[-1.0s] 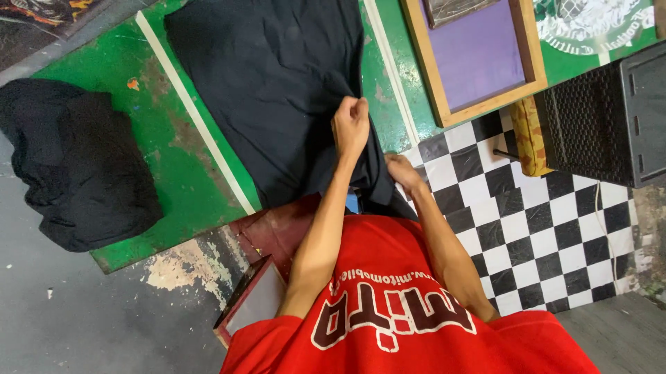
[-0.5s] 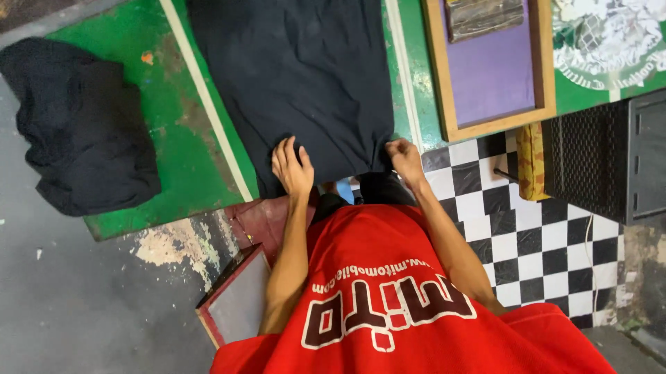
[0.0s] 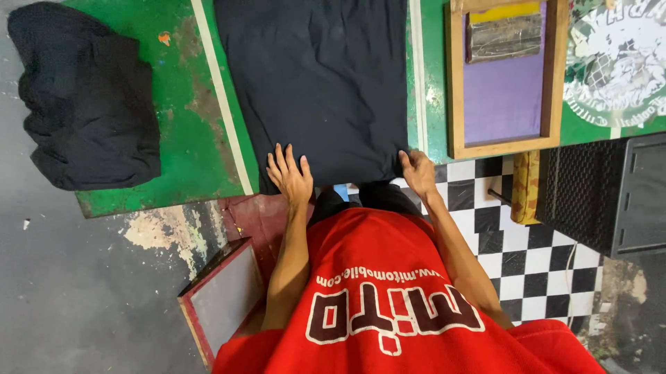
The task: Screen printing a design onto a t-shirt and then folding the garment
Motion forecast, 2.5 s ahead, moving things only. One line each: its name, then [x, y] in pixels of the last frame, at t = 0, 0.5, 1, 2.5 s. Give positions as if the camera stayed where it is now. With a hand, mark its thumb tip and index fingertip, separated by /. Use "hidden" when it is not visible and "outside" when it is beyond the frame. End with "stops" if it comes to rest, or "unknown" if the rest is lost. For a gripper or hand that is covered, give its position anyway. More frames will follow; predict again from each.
left hand: [302, 157]/[290, 146] [274, 160]/[270, 161] [277, 109]/[265, 92] [302, 130]/[290, 109]
right hand: [401, 151]/[406, 161] [402, 151]/[411, 153] [358, 85]/[374, 67] [339, 138]/[357, 98]

